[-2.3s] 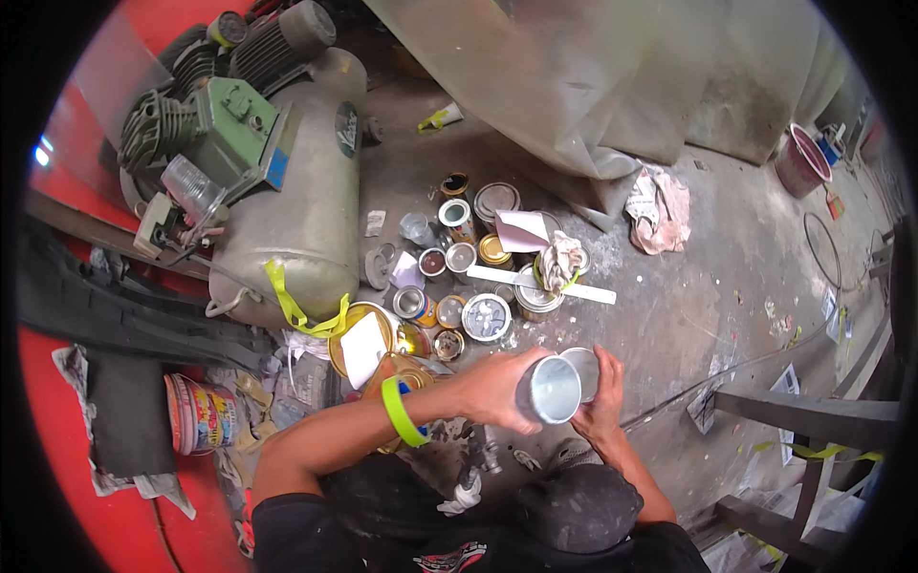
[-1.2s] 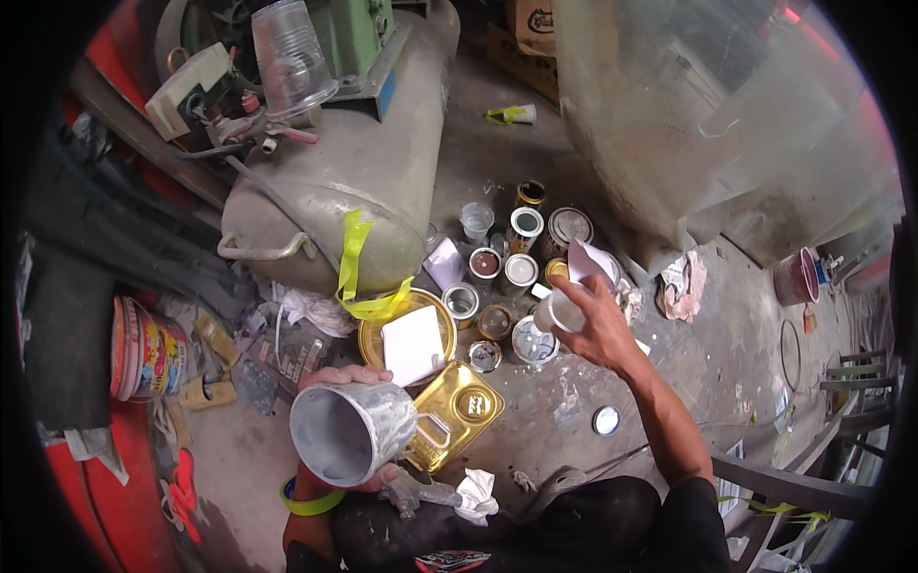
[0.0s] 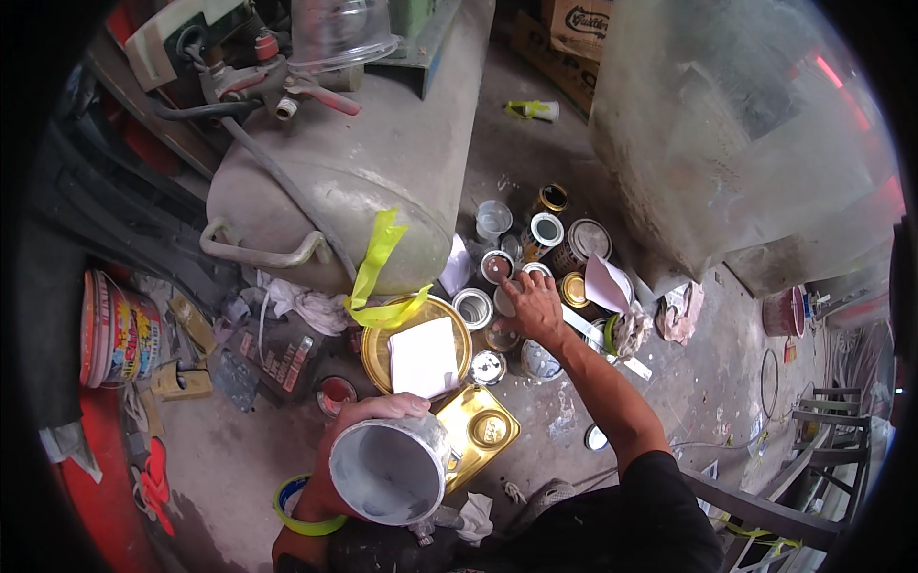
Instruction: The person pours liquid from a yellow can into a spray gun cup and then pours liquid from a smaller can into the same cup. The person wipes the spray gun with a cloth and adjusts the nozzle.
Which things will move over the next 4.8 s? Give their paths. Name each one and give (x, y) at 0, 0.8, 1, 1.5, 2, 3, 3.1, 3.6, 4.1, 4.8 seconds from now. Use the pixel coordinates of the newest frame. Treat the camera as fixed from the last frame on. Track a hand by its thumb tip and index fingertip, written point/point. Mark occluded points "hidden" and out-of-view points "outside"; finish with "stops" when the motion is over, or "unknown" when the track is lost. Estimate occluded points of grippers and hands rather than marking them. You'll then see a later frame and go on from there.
metal spray gun with paint cup: (390, 470) (403, 465) (404, 464) (410, 464) (404, 479) (429, 442) (442, 429) (595, 363) (638, 463) (606, 426)
long dark air hose: (710, 444) (710, 444) (710, 444) (710, 444) (710, 444) (710, 444) (710, 444) (710, 444) (711, 442) (741, 457)
left hand: (435, 508)/(401, 415) (439, 510)/(411, 408) (442, 509)/(415, 406) (449, 509)/(418, 413) (444, 518)/(413, 432) (464, 476)/(435, 390) (480, 461)/(447, 375) (615, 386)/(606, 330) (636, 482)/(650, 434) (616, 468)/(629, 406)
right hand: (500, 326)/(503, 276) (514, 324)/(491, 290) (512, 326)/(492, 286) (486, 340)/(479, 282) (467, 308)/(468, 258) (542, 328)/(549, 292) (558, 366)/(563, 334) (566, 521)/(564, 507) (569, 561)/(581, 540) (572, 468)/(573, 454)

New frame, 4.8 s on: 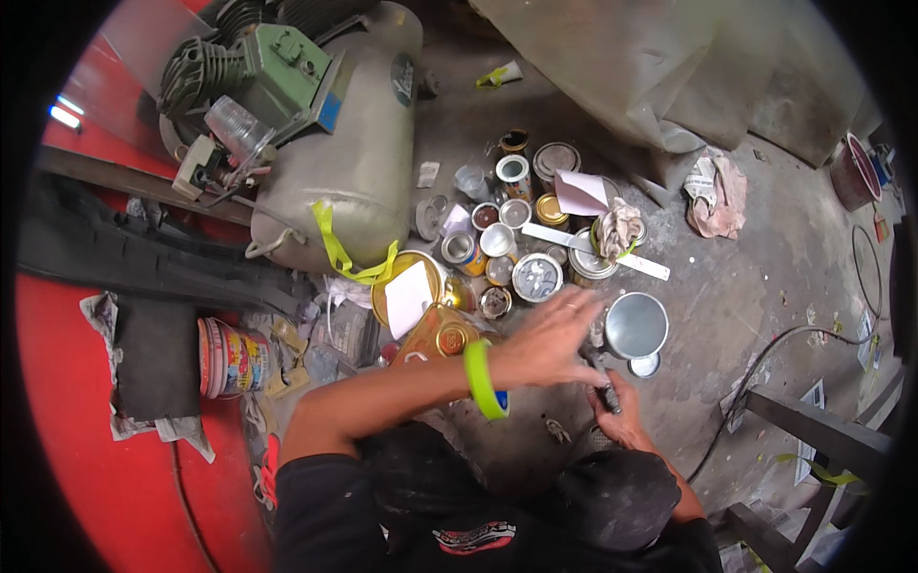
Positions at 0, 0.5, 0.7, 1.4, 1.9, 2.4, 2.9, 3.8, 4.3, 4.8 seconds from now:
metal spray gun with paint cup: (625, 341) (617, 351) (601, 377) (620, 416) (629, 419) (614, 393) (667, 388) (657, 351) (592, 270) (555, 236)
rectangular yellow-gold thinner can: (442, 344) (456, 348) (464, 377) (559, 412) (565, 409) (530, 389) (520, 360) (523, 367) (531, 370) (539, 367)
long dark air hose: (767, 348) (768, 349) (773, 344) (774, 356) (772, 349) (766, 338) (767, 336) (742, 330) (715, 337) (676, 371)
left hand: (602, 377)/(599, 300) (452, 390)/(404, 326) (441, 414)/(439, 339) (533, 430)/(583, 378) (558, 425)/(594, 375) (489, 417)/(533, 349) (490, 390)/(521, 331) (497, 394)/(504, 343) (500, 398)/(494, 330) (517, 396)/(503, 331)
right hand: (592, 392)/(594, 377) (590, 389)/(598, 374) (588, 414)/(598, 395) (625, 466)/(639, 430) (635, 471)/(653, 435) (611, 446)/(624, 413) (628, 409)/(641, 397) (633, 403)/(647, 390) (595, 340)/(621, 336) (573, 290)/(600, 287)

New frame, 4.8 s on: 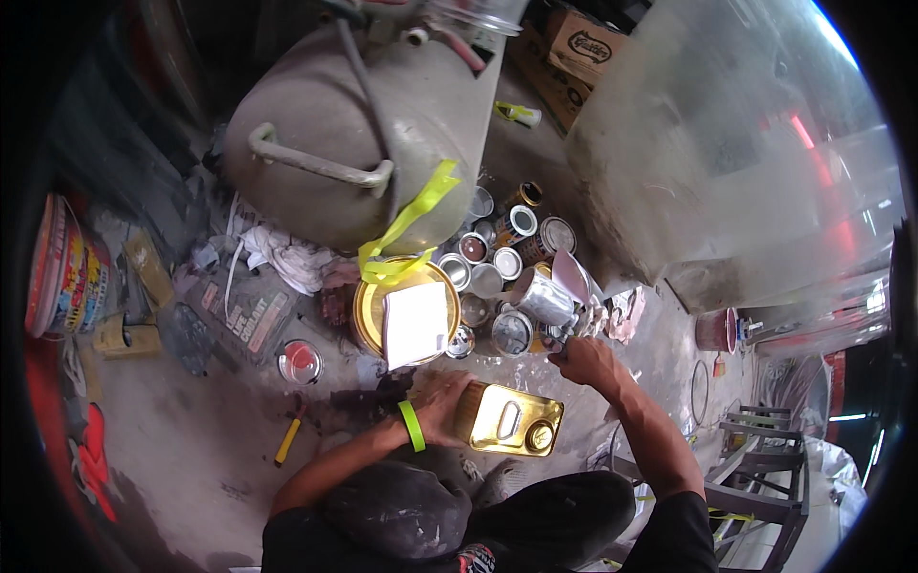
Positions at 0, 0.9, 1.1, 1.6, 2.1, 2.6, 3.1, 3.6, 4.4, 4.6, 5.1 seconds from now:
metal spray gun with paint cup: (546, 307) (553, 284) (552, 281) (574, 312) (556, 449) (505, 441) (509, 440) (518, 438) (519, 435) (519, 434) (533, 427)
rectangular yellow-gold thinner can: (508, 420) (505, 418) (506, 418) (508, 420) (561, 435) (594, 453) (609, 449) (614, 450) (610, 443) (606, 442) (557, 424)
long dark air hose: (614, 437) (617, 447) (617, 445) (632, 456) (629, 420) (615, 430) (610, 430) (614, 427) (621, 425) stops
left hand: (469, 441)/(471, 376) (476, 441)/(478, 379) (477, 441)/(478, 378) (475, 444)/(483, 375) (492, 463)/(519, 379) (550, 480)/(571, 387) (573, 470)/(593, 381) (577, 472)/(600, 382) (569, 465)/(592, 380) (563, 465)/(586, 382) (503, 441)/(535, 367)
right hand: (552, 360)/(569, 363) (567, 336)/(586, 330) (570, 333)/(587, 328) (565, 374)/(578, 366) (540, 486)/(559, 463) (505, 486)/(517, 457) (505, 485)/(513, 459) (506, 489)/(520, 461) (508, 487)/(520, 462) (511, 487)/(520, 461) (520, 468)/(529, 450)

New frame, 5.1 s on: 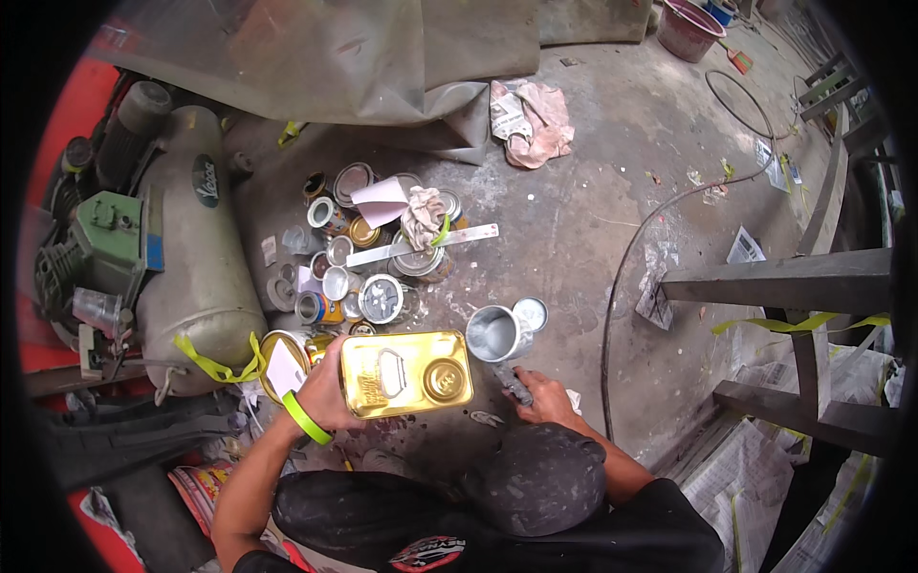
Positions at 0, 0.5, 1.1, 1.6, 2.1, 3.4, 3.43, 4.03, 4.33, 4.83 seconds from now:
metal spray gun with paint cup: (501, 344) (643, 295) (663, 290) (657, 292) (640, 302) (576, 325) (577, 323) (574, 322) (656, 272) (692, 269)
rectangular yellow-gold thinner can: (403, 375) (367, 388) (359, 395) stops
round metal spray cup lid: (531, 314) (531, 314) (531, 314) (531, 314) (531, 314) (594, 292) (593, 291) (579, 294) (694, 249) (746, 250)
long dark air hose: (631, 244) (632, 237) (647, 220) (652, 226) (659, 217) (657, 222) (658, 222) (662, 216) (663, 200) (641, 210)
left hand: (373, 419)/(355, 339) (361, 434)/(352, 373) (498, 360)/(497, 313) (520, 393)/(533, 357) (166, 396)/(176, 403) (606, 328)/(570, 293) (604, 329)/(572, 291) (587, 322)/(587, 281) (558, 312)/(559, 305) (601, 358)/(616, 361)
right hand: (515, 396)/(518, 368) (593, 332)/(595, 332) (612, 326)/(608, 340) (611, 323)/(603, 337) (586, 346)/(599, 330) (547, 368)/(563, 348) (547, 368)/(562, 348) (544, 370)/(556, 353) (597, 314)/(592, 319) (644, 303)/(622, 308)

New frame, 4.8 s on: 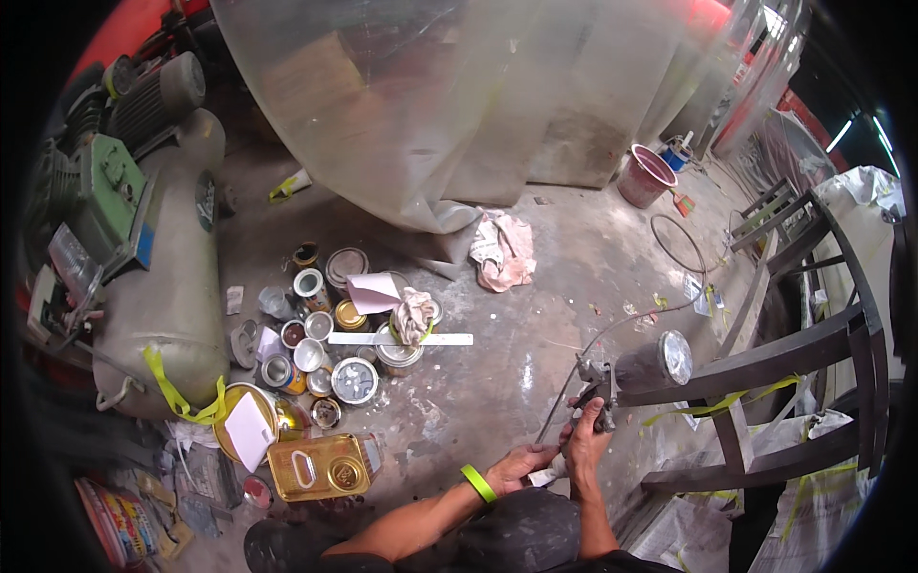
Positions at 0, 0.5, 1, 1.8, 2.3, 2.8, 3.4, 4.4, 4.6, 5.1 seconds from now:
metal spray gun with paint cup: (634, 375) (638, 372) (625, 366) (608, 353) (599, 331) (596, 323) (557, 374) (528, 378) (531, 376) (519, 348)
round metal spray cup lid: (676, 358) (683, 358) (667, 350) (632, 334) (625, 303) (627, 295) (588, 346) (561, 376) stops
long dark air hose: (600, 334) (599, 336) (599, 334) (683, 315) (669, 314) (665, 309) (630, 319) (601, 338) (596, 343) (605, 338)
left hand: (554, 449)/(565, 452) (560, 450)/(574, 452) (555, 448)/(566, 450) (545, 433)/(549, 436) (547, 428)/(546, 422) (537, 423)/(535, 417) (505, 387)/(507, 375) (486, 394)/(484, 386) (490, 392)/(483, 382) (481, 365)/(473, 357)
right hand: (599, 400)/(576, 407) (596, 404)/(579, 413) (583, 403)/(571, 415) (556, 382)/(556, 391) (559, 360)/(556, 374) (564, 357)/(562, 377) (527, 408)/(519, 420) (507, 410)/(499, 428) (513, 407)/(501, 423) (512, 372)/(500, 396)

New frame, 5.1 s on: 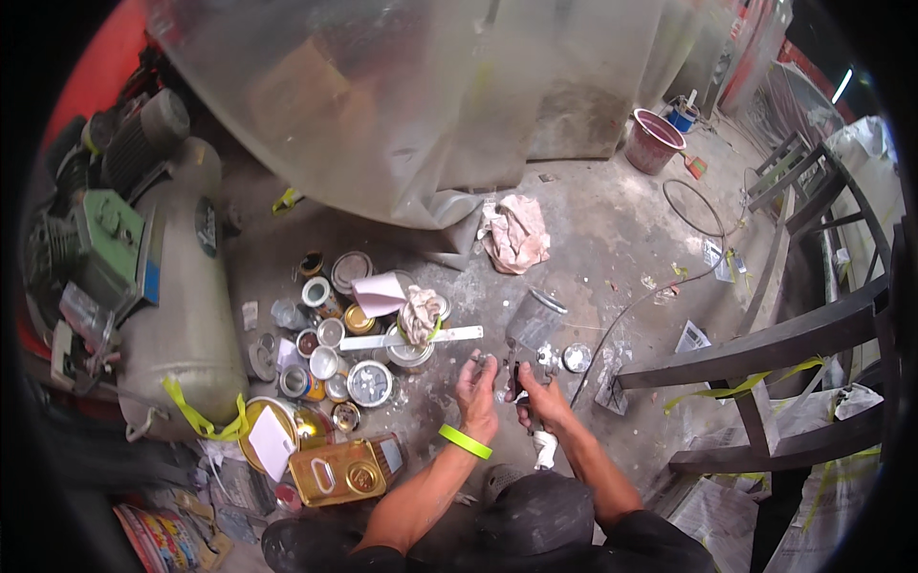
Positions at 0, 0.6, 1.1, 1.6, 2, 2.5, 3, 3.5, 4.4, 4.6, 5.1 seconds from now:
metal spray gun with paint cup: (528, 337) (526, 225) (560, 259) (596, 390) (566, 428) (562, 388) (548, 401) (529, 402) (520, 397) (523, 397) (538, 415)
round metal spray cup lid: (577, 358) (577, 358) (545, 320) (518, 289) (507, 396) hidden hidden hidden hidden hidden hidden
long dark air hose: (617, 319) (629, 270) (636, 259) (590, 282) (586, 288) (609, 292) (636, 297) (640, 302) (631, 304) (636, 302) (616, 297)
left hand: (490, 357)/(484, 349) (510, 215)/(488, 202) (496, 237)/(479, 230) (522, 314)/(517, 289) (517, 415)/(515, 378) (532, 417)/(519, 394) (530, 414)/(521, 395) (504, 418)/(493, 402) (487, 416)/(477, 398) (487, 416)/(472, 396) (549, 442)/(521, 377)
right hand: (521, 363)/(512, 387) (535, 238)/(512, 251) (569, 277)/(543, 289) (574, 434)/(574, 427) (549, 464)/(551, 440) (582, 406)/(551, 413) (569, 420)/(541, 431) (549, 418)/(518, 435) (539, 414)/(505, 427) (542, 418)/(511, 432) (510, 468)/(513, 440)

